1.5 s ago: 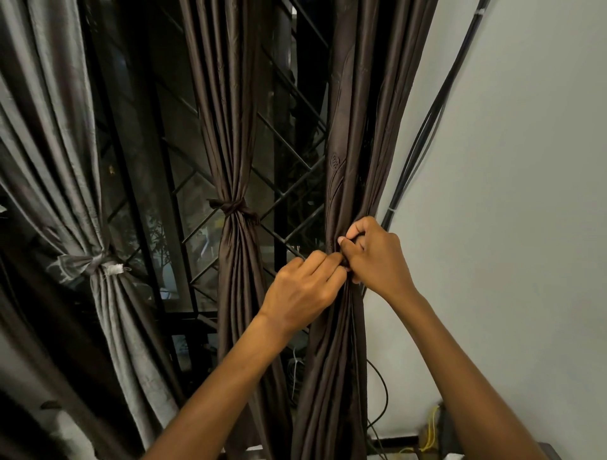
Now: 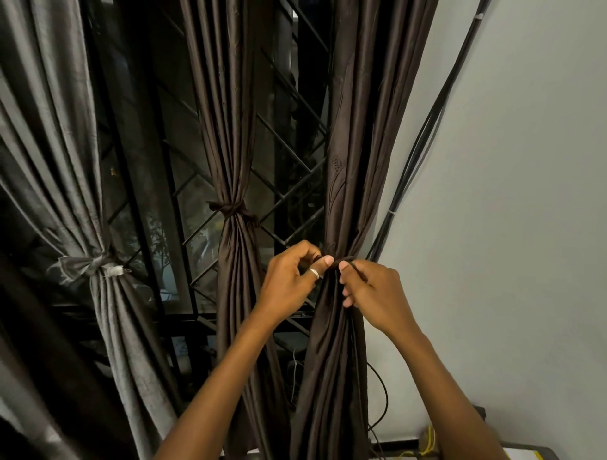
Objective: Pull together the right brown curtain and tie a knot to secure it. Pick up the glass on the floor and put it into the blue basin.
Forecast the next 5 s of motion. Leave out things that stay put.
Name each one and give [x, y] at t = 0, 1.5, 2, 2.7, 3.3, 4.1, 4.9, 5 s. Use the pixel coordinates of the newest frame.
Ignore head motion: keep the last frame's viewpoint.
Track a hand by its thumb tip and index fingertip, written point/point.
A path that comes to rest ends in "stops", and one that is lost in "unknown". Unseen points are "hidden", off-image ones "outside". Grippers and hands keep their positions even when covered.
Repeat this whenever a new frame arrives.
brown curtain: [346, 237] outside stops
brown fabric curtain tie: [340, 261] [344, 248] [343, 239] [343, 239] hidden hidden hidden hidden
left hand: [328, 258]/[320, 264] [323, 257]/[312, 245] [300, 313]/[287, 300] outside outside outside outside outside
right hand: [344, 264]/[341, 283] [364, 260]/[360, 271] [339, 308]/[336, 317] [204, 423]/[205, 445] outside outside outside outside

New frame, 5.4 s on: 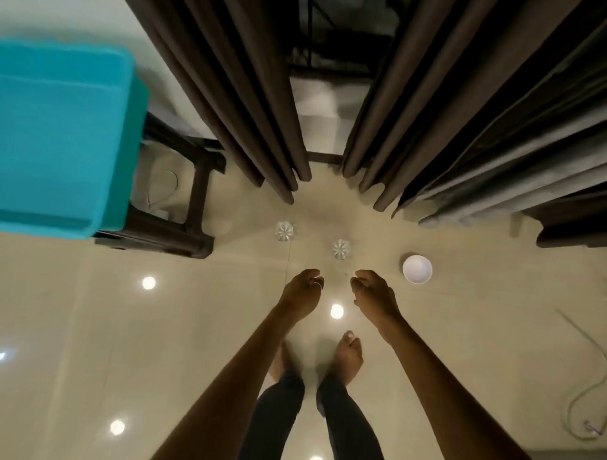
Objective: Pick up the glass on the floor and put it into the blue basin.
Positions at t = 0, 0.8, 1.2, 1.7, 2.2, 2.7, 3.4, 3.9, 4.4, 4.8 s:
clear patterned glass: [341, 249] [341, 249] [341, 249] [337, 252] [333, 259] [294, 301] outside outside outside outside
left hand: [313, 287]/[320, 276] [332, 251]/[326, 245] [332, 254]/[338, 253] [330, 252]/[328, 261] [309, 274]/[324, 273] [251, 362]/[276, 372] outside outside outside outside
right hand: [355, 281]/[354, 273] [353, 250]/[358, 248] [349, 255]/[347, 247] [346, 254]/[348, 246] [345, 264]/[350, 258] [320, 344]/[320, 292] outside outside outside outside

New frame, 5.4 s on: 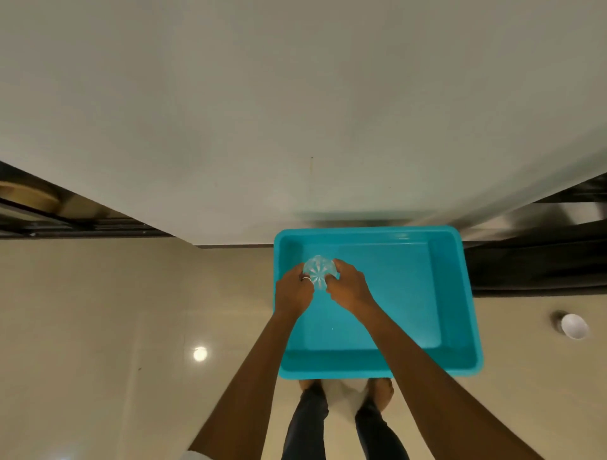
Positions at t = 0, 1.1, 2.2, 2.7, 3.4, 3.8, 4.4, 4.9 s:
clear patterned glass: [320, 272] [312, 262] stops
left hand: [307, 279]/[316, 277] [304, 264]/[305, 262] [374, 288]/[354, 277] [563, 360]/[518, 343] outside outside [535, 349]/[523, 347] [489, 323]/[476, 322]
right hand: [330, 278]/[325, 272] [316, 269]/[318, 253] [396, 303]/[397, 288] [606, 402]/[584, 399] outside outside [575, 354]/[559, 343] [505, 335]/[497, 328]

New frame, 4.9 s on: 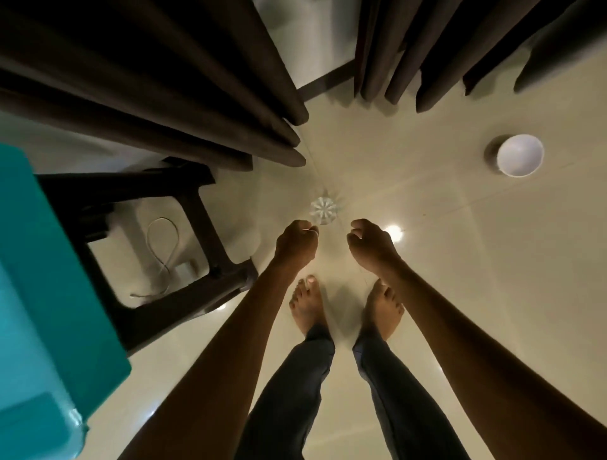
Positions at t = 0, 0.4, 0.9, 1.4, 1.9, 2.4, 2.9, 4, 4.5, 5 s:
clear patterned glass: [324, 209] [324, 209] [323, 213] [334, 221] [314, 377] hidden hidden outside outside outside
left hand: [313, 232]/[314, 230] [310, 219]/[297, 205] [314, 223]/[311, 213] [314, 233]/[311, 210] outside/[251, 351] unknown
right hand: [355, 237]/[353, 225] [345, 214]/[350, 201] [337, 220]/[329, 208] [354, 229]/[351, 200] unknown

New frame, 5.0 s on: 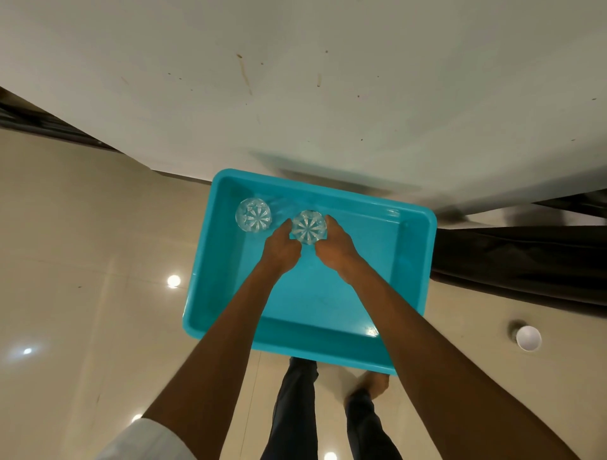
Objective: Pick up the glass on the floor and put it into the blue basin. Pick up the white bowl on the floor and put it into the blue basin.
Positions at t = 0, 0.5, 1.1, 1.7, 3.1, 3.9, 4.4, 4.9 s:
small white bowl: [528, 338] [528, 338] [528, 338] [528, 338] [528, 338] [528, 338] [527, 338] [555, 351]
left hand: [294, 245]/[301, 228] [296, 253]/[286, 239] [424, 305]/[416, 282] outside outside [567, 360]/[552, 350] [524, 341]/[510, 326] [546, 351]/[551, 350]
right hand: [320, 242]/[317, 224] [342, 261]/[348, 234] [465, 332]/[462, 307] outside outside [595, 381]/[583, 372] [543, 353]/[542, 345] [571, 365]/[566, 357]

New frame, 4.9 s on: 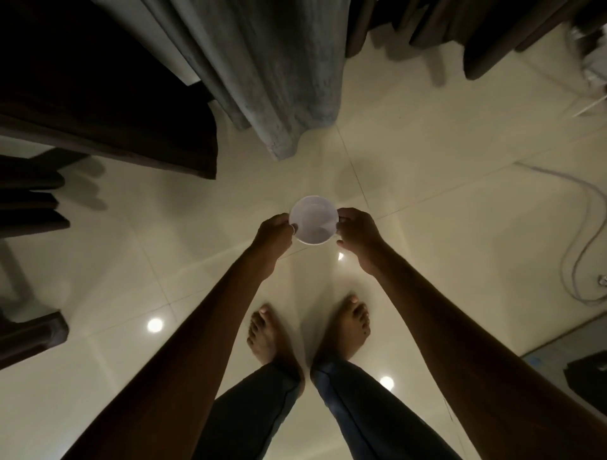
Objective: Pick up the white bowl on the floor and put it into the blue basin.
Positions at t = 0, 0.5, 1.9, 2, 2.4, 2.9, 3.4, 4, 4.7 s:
small white bowl: [314, 220] [268, 217] hidden hidden hidden hidden hidden hidden outside
left hand: [292, 231]/[301, 224] [224, 246]/[225, 219] unknown
right hand: [339, 229]/[326, 222] [331, 216]/[318, 206] unknown

